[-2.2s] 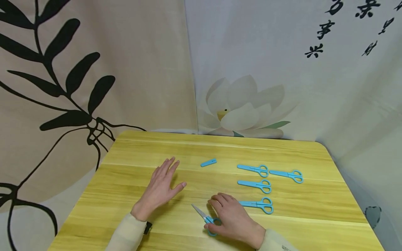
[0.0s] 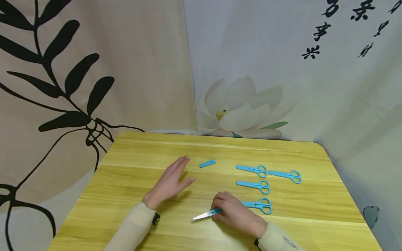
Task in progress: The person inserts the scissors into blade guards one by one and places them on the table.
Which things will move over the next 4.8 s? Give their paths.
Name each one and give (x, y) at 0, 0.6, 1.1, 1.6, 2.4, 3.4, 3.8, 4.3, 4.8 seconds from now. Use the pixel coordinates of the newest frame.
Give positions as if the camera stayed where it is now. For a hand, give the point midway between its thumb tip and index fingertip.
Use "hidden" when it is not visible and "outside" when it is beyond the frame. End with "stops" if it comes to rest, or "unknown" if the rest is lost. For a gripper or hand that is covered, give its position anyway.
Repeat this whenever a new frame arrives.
blue-handled scissors: (212, 213) (218, 212) (220, 214) (221, 214) (223, 213) (227, 201) (228, 197) (227, 193) (226, 191)
blue blade guard: (207, 164) (207, 164) (207, 164) (208, 163) (208, 164) (202, 166) (199, 169) (196, 174) (194, 178)
left hand: (188, 168) (195, 164) (201, 161) (205, 162) (206, 165) (200, 166) (197, 169) (193, 174) (191, 178)
right hand: (209, 214) (215, 214) (217, 215) (218, 215) (220, 214) (223, 202) (224, 197) (223, 194) (222, 192)

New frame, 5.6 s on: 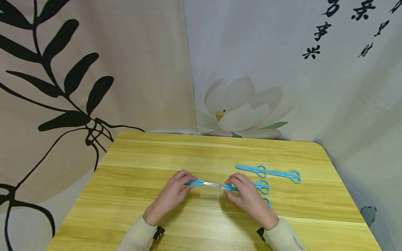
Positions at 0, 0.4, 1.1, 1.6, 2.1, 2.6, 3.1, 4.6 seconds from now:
blue blade guard: (195, 183) (195, 184) (197, 185) (197, 184) (199, 184) (199, 184) (200, 185) (203, 186)
left hand: (192, 184) (193, 185) (195, 185) (196, 186) (196, 186) (197, 186) (198, 187) (200, 187)
right hand: (221, 188) (221, 188) (220, 188) (218, 188) (216, 188) (215, 187) stops

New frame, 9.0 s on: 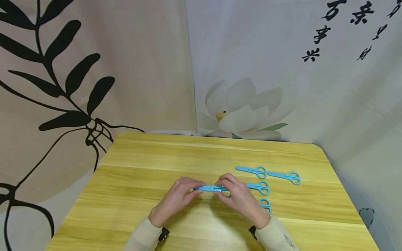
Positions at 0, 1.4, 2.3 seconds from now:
blue-handled scissors: (216, 188) (277, 189) hidden
blue blade guard: (204, 188) (265, 186) hidden
left hand: (201, 189) (184, 181) unknown
right hand: (211, 190) (273, 190) unknown

